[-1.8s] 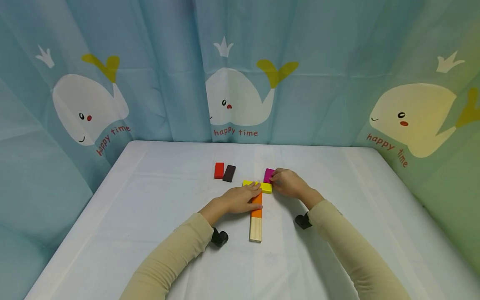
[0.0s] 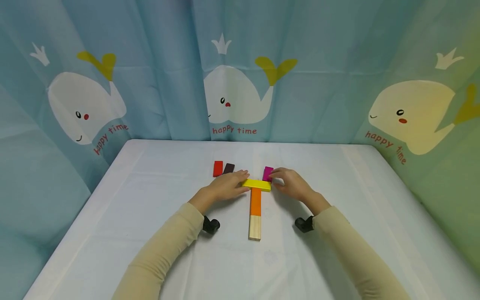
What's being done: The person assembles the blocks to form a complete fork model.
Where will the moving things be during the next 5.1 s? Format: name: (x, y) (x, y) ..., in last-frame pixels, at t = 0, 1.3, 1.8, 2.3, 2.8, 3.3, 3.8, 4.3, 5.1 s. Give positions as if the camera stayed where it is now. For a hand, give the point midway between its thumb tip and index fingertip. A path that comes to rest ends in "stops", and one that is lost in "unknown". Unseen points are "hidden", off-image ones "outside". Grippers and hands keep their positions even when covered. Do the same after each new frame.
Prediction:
dark brown wooden block: (228, 170) (228, 171) (230, 170) (233, 170) (235, 170) (236, 170) (240, 169) (242, 169) (244, 170)
left hand: (258, 183) (239, 172) (240, 173) (243, 173) (245, 171) (247, 171) (251, 172) (253, 172) unknown
right hand: (280, 181) (264, 199) stops

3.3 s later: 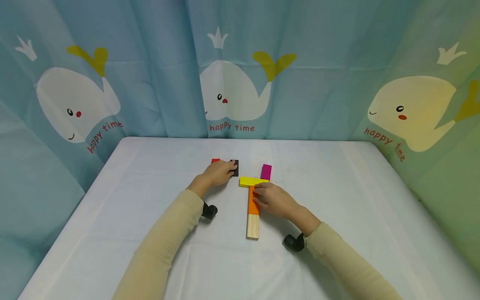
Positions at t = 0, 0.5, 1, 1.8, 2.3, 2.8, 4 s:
dark brown wooden block: (234, 168) (238, 168) (240, 168) (242, 168) (244, 168) (247, 169) (254, 169)

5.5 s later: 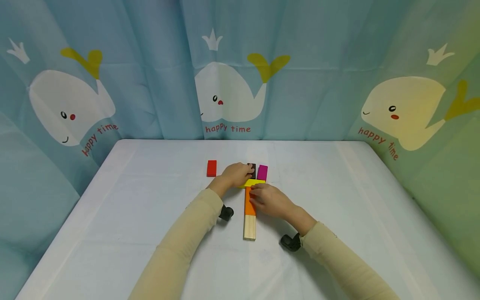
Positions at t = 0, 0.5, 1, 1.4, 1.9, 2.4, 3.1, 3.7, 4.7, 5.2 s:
left hand: (262, 173) (262, 174) (262, 174) (263, 175) (263, 175) (264, 173) (249, 169) (241, 170) (223, 171) (225, 172)

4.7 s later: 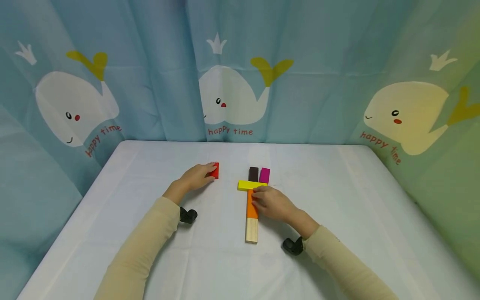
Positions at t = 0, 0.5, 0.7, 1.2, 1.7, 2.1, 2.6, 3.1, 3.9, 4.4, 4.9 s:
red wooden block: (215, 171) (217, 171) (219, 171) (222, 171) (229, 171) (232, 171) (235, 172) (237, 172) stops
left hand: (225, 173) (227, 174) (230, 174) (231, 174) (238, 175) (241, 174) (245, 175) (247, 176) stops

